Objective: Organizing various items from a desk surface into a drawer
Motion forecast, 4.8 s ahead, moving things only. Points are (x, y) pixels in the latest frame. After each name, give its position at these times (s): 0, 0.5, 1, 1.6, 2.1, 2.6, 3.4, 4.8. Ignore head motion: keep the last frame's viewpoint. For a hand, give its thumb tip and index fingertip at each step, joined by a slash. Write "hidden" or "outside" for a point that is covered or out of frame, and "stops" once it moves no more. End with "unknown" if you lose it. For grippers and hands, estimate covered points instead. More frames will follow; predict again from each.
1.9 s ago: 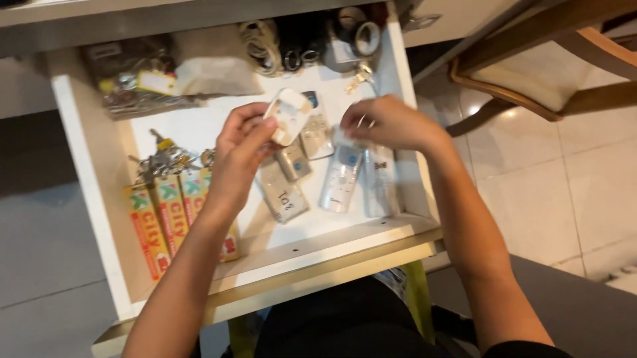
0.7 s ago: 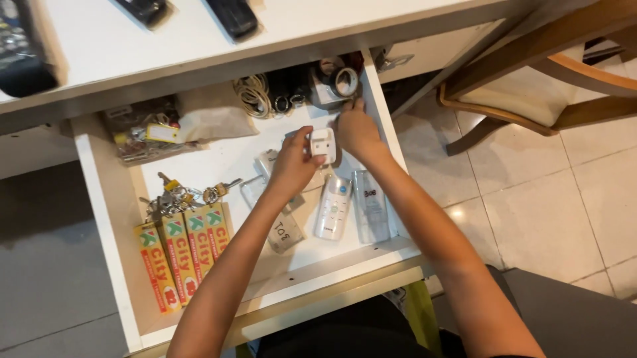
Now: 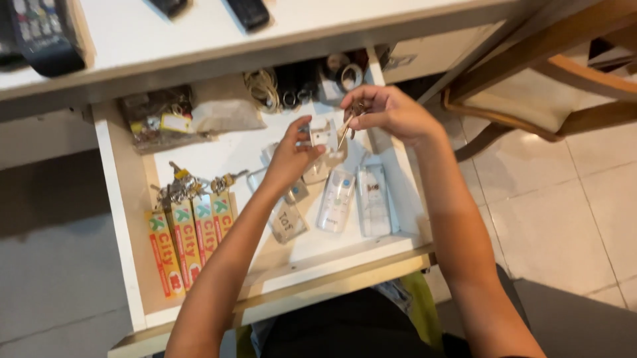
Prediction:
small white plastic holder: (322, 137) (328, 130) (353, 115) (354, 118) (355, 114) (359, 118) stops
small bunch of metal keys: (351, 117) (363, 104) (380, 106) (357, 124) (358, 114) stops
white remote marked 301: (283, 216) (283, 216) (283, 216) (283, 216) (283, 216) (283, 216) (283, 216) (264, 199)
white remote marked 308: (373, 200) (373, 200) (373, 200) (373, 200) (373, 200) (373, 200) (373, 200) (392, 209)
left hand: (323, 148)/(308, 118) (333, 142)/(314, 114) (355, 124)/(342, 107) (346, 130)/(344, 118) (363, 124)/(346, 118) (367, 130)/(351, 113) (352, 138)/(339, 113) (279, 195)/(257, 166)
right hand: (349, 128)/(342, 106) (360, 122)/(357, 95) (375, 122)/(376, 96) (378, 104)/(372, 90) (373, 99)/(371, 90) (375, 102)/(372, 93) (387, 107)/(375, 92) (372, 178)/(366, 160)

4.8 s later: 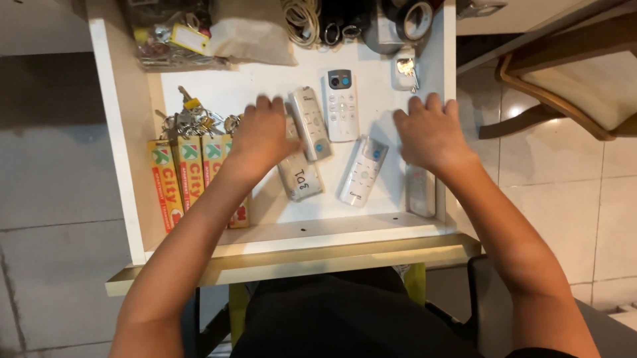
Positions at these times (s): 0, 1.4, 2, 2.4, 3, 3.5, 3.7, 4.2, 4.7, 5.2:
white remote marked 301: (297, 167) (417, 187) (418, 194) stops
white remote marked 308: (420, 186) (434, 196) stops
white remote with blue button: (363, 172) (363, 172) (361, 178) (396, 186) (399, 195) stops
white remote with dark top: (341, 105) (348, 105) (337, 143) (372, 184) (372, 182) (365, 185) (371, 185) (378, 190) (378, 185) (380, 199)
white remote with blue button: (311, 123) (311, 123) (311, 123) (311, 123) (311, 123) (325, 151) (334, 153) (346, 176) (343, 167) (372, 180)
left hand: (299, 145)/(279, 107) (335, 113)/(332, 78) (334, 162)/(353, 111) (366, 171)/(376, 146) (360, 154)/(376, 138) (328, 122)/(322, 101) (319, 127)/(323, 120) (334, 145)/(319, 157) (335, 192)/(346, 152) (385, 185)/(351, 172)
right hand: (407, 146)/(404, 124) (399, 167)/(410, 130) (374, 168)/(380, 150) (395, 161)/(400, 152) (374, 173)/(377, 149) (355, 177)/(363, 153) (360, 177)/(361, 159) (373, 155)/(375, 160) (382, 158)/(376, 157) (388, 159)/(366, 149)

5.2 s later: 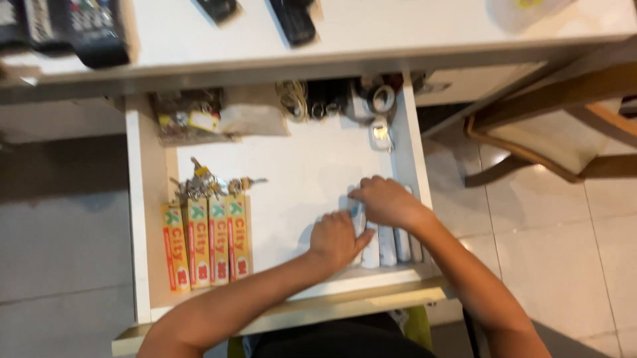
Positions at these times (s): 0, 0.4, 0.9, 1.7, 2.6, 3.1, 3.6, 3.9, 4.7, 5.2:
white remote with blue button: (357, 225) (357, 237) (353, 238) (350, 242) (349, 241) (346, 243) (342, 248) stops
coiled white cable: hidden outside outside outside (291, 103) (279, 106) stops
wrapped black remote with many grey buttons: (97, 20) (97, 20) (97, 20) (97, 20) (97, 20) (97, 20) (97, 20) (97, 20) (266, 157) (329, 206)
left hand: (374, 231)/(343, 222) (376, 245)/(348, 241) (378, 259)/(342, 245) (363, 253)/(374, 203) (363, 236)/(359, 200) (358, 233)/(353, 191) (306, 202)/(301, 170) (270, 181)/(257, 153) (269, 159)/(260, 128) (334, 218)/(319, 189)
right hand: (374, 207)/(354, 200) (362, 233)/(344, 211) (351, 208)/(341, 180) outside (294, 123)/(298, 117) (278, 132)/(277, 125) outside (98, 57)/outside (305, 158)/(311, 141) (327, 230)/(343, 183)

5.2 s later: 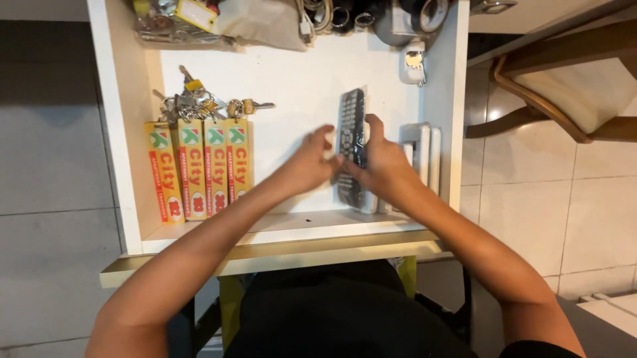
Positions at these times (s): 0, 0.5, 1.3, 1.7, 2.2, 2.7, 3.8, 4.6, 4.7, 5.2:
wrapped black remote with many grey buttons: (351, 147) (353, 160) (352, 181) stops
wrapped black remote with white buttons: hidden hidden outside (282, 25) (329, 111) (341, 155) (339, 178) stops
slim black remote: outside outside outside outside outside hidden outside (343, 140) (341, 148) (330, 163)
left hand: (348, 161)/(332, 126) (353, 193)/(339, 154) (317, 94)/(319, 59) (311, 62)/(294, 4) (327, 89)/(309, 46) (332, 126)/(316, 100) (318, 109)/(318, 90) (342, 134)/(335, 96) (338, 135)/(333, 106) (338, 165)/(319, 137)
right hand: (342, 173)/(364, 121) (352, 187)/(366, 150) outside (331, 130)/(379, 65) (349, 106)/(337, 89) (333, 119)/(340, 87) outside (344, 74)/(351, 32) (330, 85)/(337, 59) (321, 100)/(333, 90)

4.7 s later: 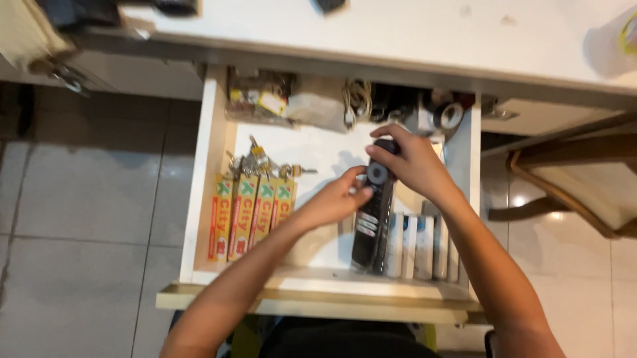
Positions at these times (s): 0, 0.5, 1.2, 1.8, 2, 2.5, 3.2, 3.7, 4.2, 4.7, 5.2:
slim black remote: (373, 204) (360, 218) (361, 215) (363, 215) (363, 219) (364, 203) (348, 229) stops
slim black remote with white label: (329, 5) hidden hidden (317, 29) (339, 80) (368, 233) (346, 225) (340, 229) (327, 223) stops
left hand: (371, 194)/(367, 170) (366, 223)/(350, 196) (371, 224)/(353, 205) (362, 220)/(354, 204) (364, 222)/(356, 210) (357, 204)/(357, 204) (318, 186)/(314, 183) (300, 163)/(302, 159) (207, 103)/(204, 97) (207, 109)/(204, 99) (215, 109)/(210, 95)
right hand: (368, 154)/(375, 135) (356, 165)/(367, 158) (339, 124)/(347, 120) (354, 84)/(326, 53) (363, 164)/(350, 103) (401, 187)/(377, 195) (339, 207)/(336, 206) (319, 218)/(328, 206) (150, 55)/outside (105, 50)/outside (96, 38)/outside

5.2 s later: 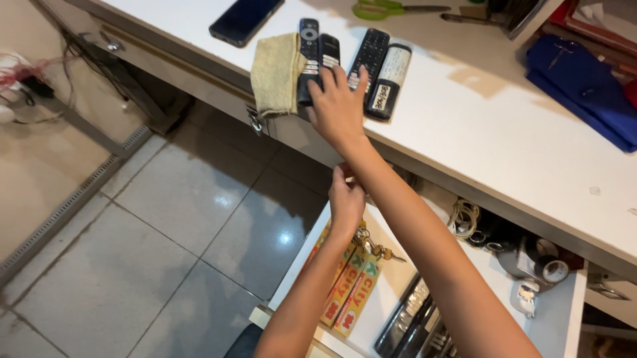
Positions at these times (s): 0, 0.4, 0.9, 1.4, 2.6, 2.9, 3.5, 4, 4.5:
slim black remote: (420, 328) (420, 328) (420, 328) (427, 340) (435, 334) (440, 335) (436, 339) stops
slim black remote with white label: (402, 316) (402, 316) (402, 316) (411, 328) (425, 327) (429, 328) (425, 332) stops
slim black remote with grey ring: (309, 60) (374, 35) (420, 222) (405, 267) (419, 315) (418, 318) (414, 324) stops
black remote with handwritten number label: (389, 80) (389, 80) (389, 80) (389, 80) (389, 80) (389, 80) (389, 80) (389, 80) (484, 204)
left hand: (359, 178)/(358, 168) (360, 169)/(357, 165) (420, 223)/(416, 195) (431, 269)/(406, 252) (423, 337)/(408, 296) (409, 344)/(398, 307) (402, 347)/(400, 321) (390, 288)/(395, 272) (388, 251)/(388, 241)
right hand: (309, 108)/(314, 81) (382, 55)/(389, 43) (434, 278)/(437, 264) (420, 317)/(410, 308) (419, 275)/(433, 265) (424, 280)/(441, 264) (421, 270)/(440, 244) (357, 146)/(377, 97) (466, 211)/(494, 191)

